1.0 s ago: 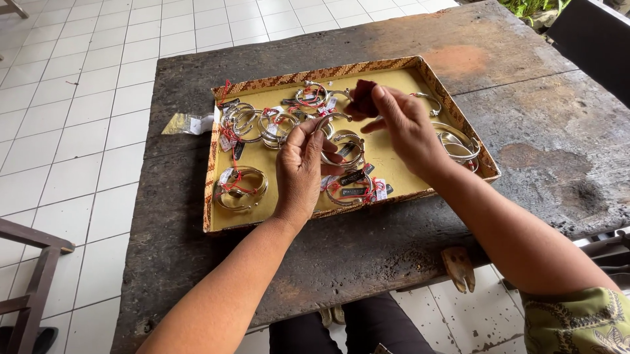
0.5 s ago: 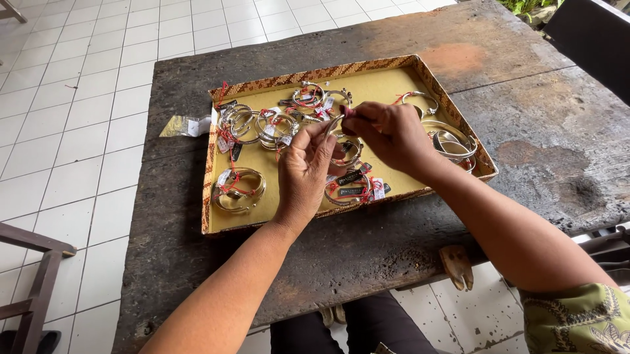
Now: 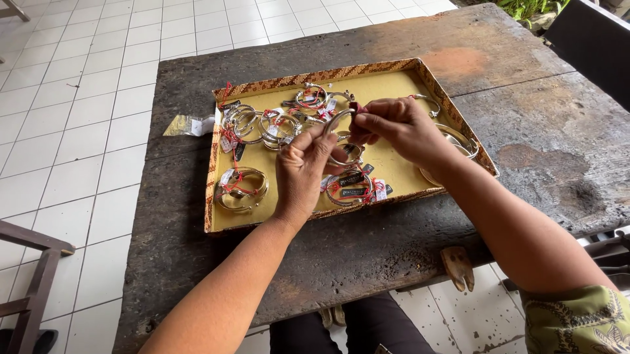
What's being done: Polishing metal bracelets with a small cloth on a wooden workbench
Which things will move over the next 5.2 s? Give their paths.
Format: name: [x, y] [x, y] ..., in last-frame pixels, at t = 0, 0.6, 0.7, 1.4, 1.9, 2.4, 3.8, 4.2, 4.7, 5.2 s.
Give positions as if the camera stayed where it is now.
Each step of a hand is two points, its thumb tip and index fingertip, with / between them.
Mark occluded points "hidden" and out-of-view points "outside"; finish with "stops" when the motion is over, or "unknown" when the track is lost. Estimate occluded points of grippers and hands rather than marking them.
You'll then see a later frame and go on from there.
silver open bangle bracelet: [341, 131] [348, 143] [350, 143] [359, 138] [356, 141] [361, 126] [334, 126] [333, 130] [350, 134] [358, 131]
small dark red polishing cloth: [358, 120] [349, 118] [347, 124] [355, 115] [353, 124] [353, 112] [357, 120] [356, 120] [340, 145] [344, 128]
left hand: [332, 135]/[336, 127] [349, 145]/[351, 151] [351, 145]/[353, 154] [363, 151]/[370, 151] [358, 148]/[367, 149] [356, 148]/[365, 152] [318, 132]/[321, 122] [322, 138]/[328, 133] [340, 145]/[342, 144] [350, 152]/[352, 149]
right hand: [353, 117]/[349, 131] [355, 129]/[341, 119] [353, 125]/[343, 117] [359, 113]/[350, 106] [355, 121]/[341, 114] [351, 110]/[347, 120] [352, 117]/[345, 115] [351, 125]/[350, 123] [329, 142]/[330, 115] [343, 122]/[344, 111]

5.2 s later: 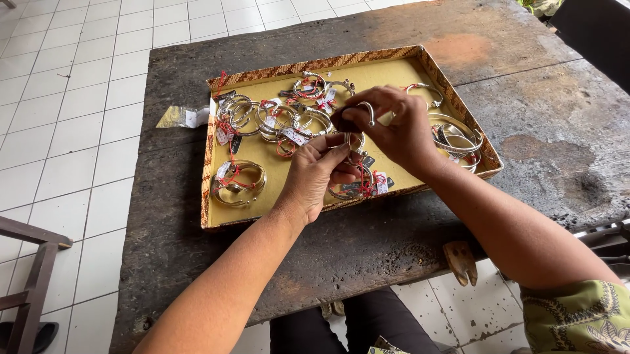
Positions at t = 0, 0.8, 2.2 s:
silver open bangle bracelet: [360, 122] [360, 128] [358, 138]
left hand: [352, 144]/[355, 141] [358, 152]/[362, 148] [376, 176]/[360, 120]
right hand: [345, 112]/[346, 101] [359, 109]/[359, 101] [352, 119]/[363, 102]

